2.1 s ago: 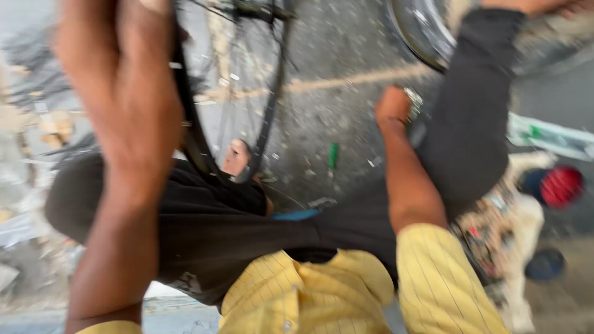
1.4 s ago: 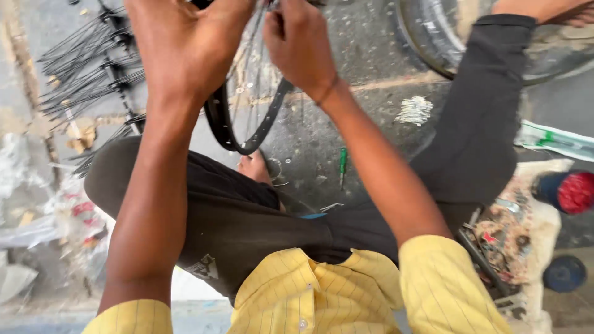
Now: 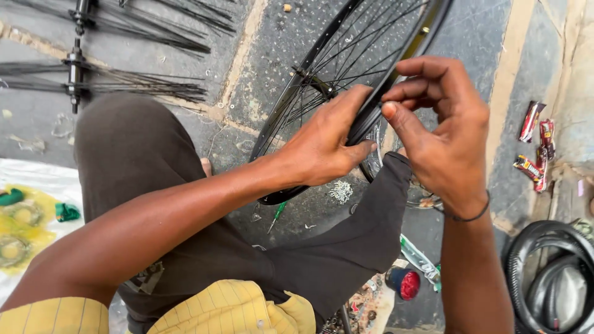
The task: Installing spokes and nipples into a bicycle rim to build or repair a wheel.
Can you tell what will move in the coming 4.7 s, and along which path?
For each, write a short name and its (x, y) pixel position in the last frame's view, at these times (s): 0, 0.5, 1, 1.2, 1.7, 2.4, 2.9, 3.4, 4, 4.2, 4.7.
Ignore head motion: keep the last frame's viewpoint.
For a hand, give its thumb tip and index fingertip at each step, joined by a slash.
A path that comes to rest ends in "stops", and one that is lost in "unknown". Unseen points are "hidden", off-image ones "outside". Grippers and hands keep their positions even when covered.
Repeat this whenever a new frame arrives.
black spoked bicycle wheel: (339, 83) (334, 78) (327, 65) (347, 66) (374, 100) (372, 111) (355, 104) (356, 102) (363, 120) (354, 131) (366, 124)
left hand: (372, 148)/(375, 96) (371, 145)/(373, 94) (368, 110)/(363, 97) (348, 87)/(349, 49) (345, 101)/(351, 75) (336, 101)/(341, 72) (331, 88)/(318, 102) (350, 120)/(340, 75) (362, 147)/(352, 98) (346, 150)/(343, 111) (350, 153)/(341, 126)
right hand: (385, 106)/(405, 74) (374, 102)/(391, 74) (418, 80)/(406, 80) (349, 92)/(338, 79) (339, 107)/(337, 80) (335, 100)/(319, 88) (343, 117)/(329, 109) (290, 100)/(291, 103) (340, 115)/(335, 98) (326, 111)/(325, 100) (330, 193)/(334, 190)

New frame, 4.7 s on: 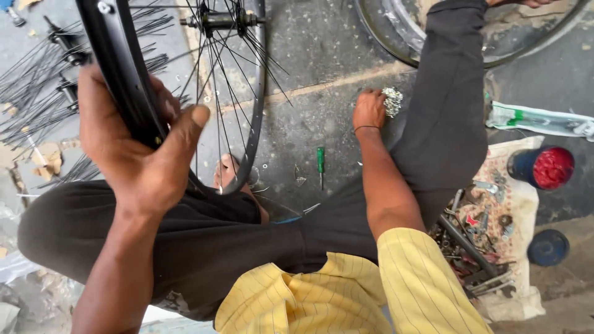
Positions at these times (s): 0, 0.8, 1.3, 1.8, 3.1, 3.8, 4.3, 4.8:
black spoked bicycle wheel: (190, 56) (139, 59) (116, 82) (89, 46) (85, 70) (110, 65) (196, 34) (208, 19)
left hand: (204, 107)/(149, 91) (227, 129)/(174, 91) (221, 139)/(159, 108) (83, 104)/(61, 56) (61, 123)/(46, 62) (71, 115)/(36, 56) (107, 127)/(78, 70) (97, 105)/(84, 51)
right hand: (368, 99)/(372, 92) (203, 64)/(188, 49) (147, 110)/(110, 76) (170, 71)/(155, 61) (145, 109)/(105, 64) (151, 69)/(152, 73) outside outside

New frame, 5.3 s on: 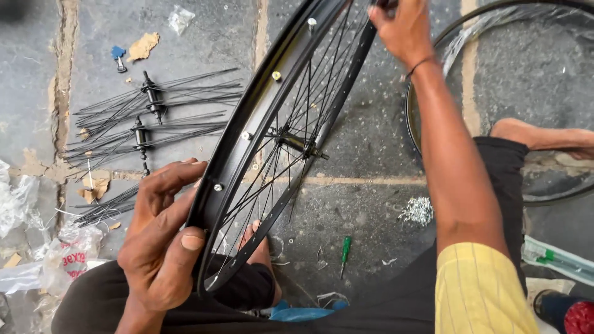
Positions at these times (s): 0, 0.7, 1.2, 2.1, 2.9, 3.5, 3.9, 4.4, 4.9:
black spoked bicycle wheel: (288, 139) (282, 140) (282, 141) (238, 203) (242, 228) (229, 199) (222, 188) (231, 187) (222, 189)
left hand: (195, 231)/(202, 191) (191, 226)/(195, 188) (193, 223)/(197, 187) (237, 208)/(206, 157) (214, 208)/(202, 215) (260, 246)/(232, 203) (268, 242)/(238, 200) (290, 249)/(252, 218) (286, 254)/(245, 226)

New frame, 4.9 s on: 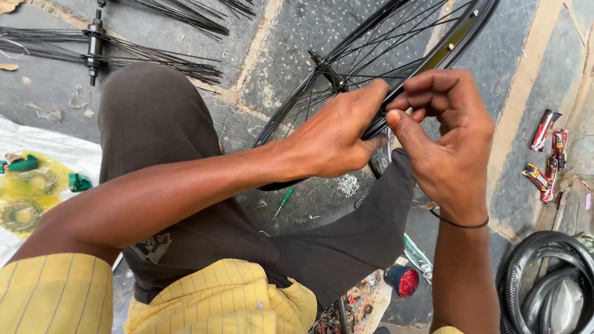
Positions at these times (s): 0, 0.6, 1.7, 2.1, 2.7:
black spoked bicycle wheel: (371, 70) (384, 72) (334, 113) (337, 93) (274, 53)
left hand: (381, 142)/(376, 105) (377, 99)/(376, 71) (324, 89)/(332, 67) (299, 59)/(307, 44) (174, 36)/(200, 34)
right hand: (392, 113)/(415, 92) (392, 102)/(386, 99) (340, 92)/(324, 94) (355, 115)/(349, 113) (328, 108)/(331, 106)

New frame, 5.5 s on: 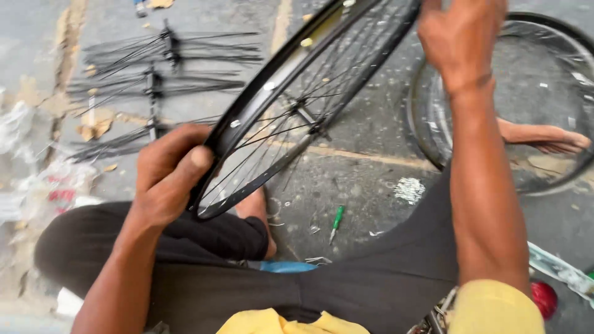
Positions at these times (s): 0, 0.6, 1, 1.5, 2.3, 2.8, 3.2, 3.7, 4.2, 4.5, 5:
black spoked bicycle wheel: (302, 107) (291, 104) (311, 118) (317, 123) (313, 124) (317, 123) (321, 126) (304, 118) (321, 108) (294, 102) (281, 126)
left hand: (207, 150)/(224, 141) (225, 132)/(231, 114) (240, 145)/(238, 117) (239, 147)/(237, 142) (215, 144)/(220, 137) (225, 146)/(231, 139) (233, 143)/(237, 139) (234, 148)/(219, 159) (320, 167)/(297, 104) (307, 170)/(275, 107) (296, 168)/(278, 114)

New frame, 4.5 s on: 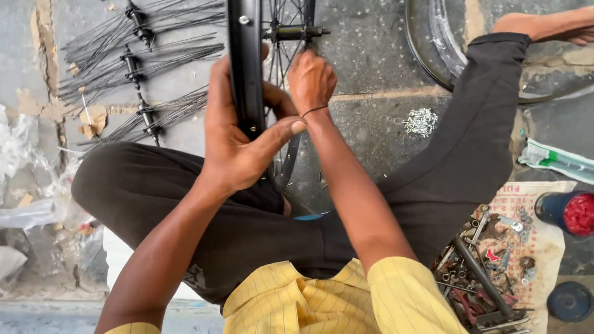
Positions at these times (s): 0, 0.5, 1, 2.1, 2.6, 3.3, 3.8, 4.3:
black spoked bicycle wheel: (274, 51) (265, 80) (251, 67) (203, 70) (221, 54) (200, 66) (230, 67) (277, 67)
left hand: (301, 123)/(255, 61) (288, 123)/(258, 67) (269, 123)/(232, 92) (277, 135)/(232, 107) (218, 102)/(222, 76) (168, 126)/(169, 73) (166, 126)/(181, 97) (171, 146)/(198, 164)
right hand: (296, 55)/(304, 69) (288, 68)/(282, 42) (396, 123)/(400, 116) (237, 108)/(221, 53) (277, 86)/(267, 57) (207, 124)/(191, 97) outside outside

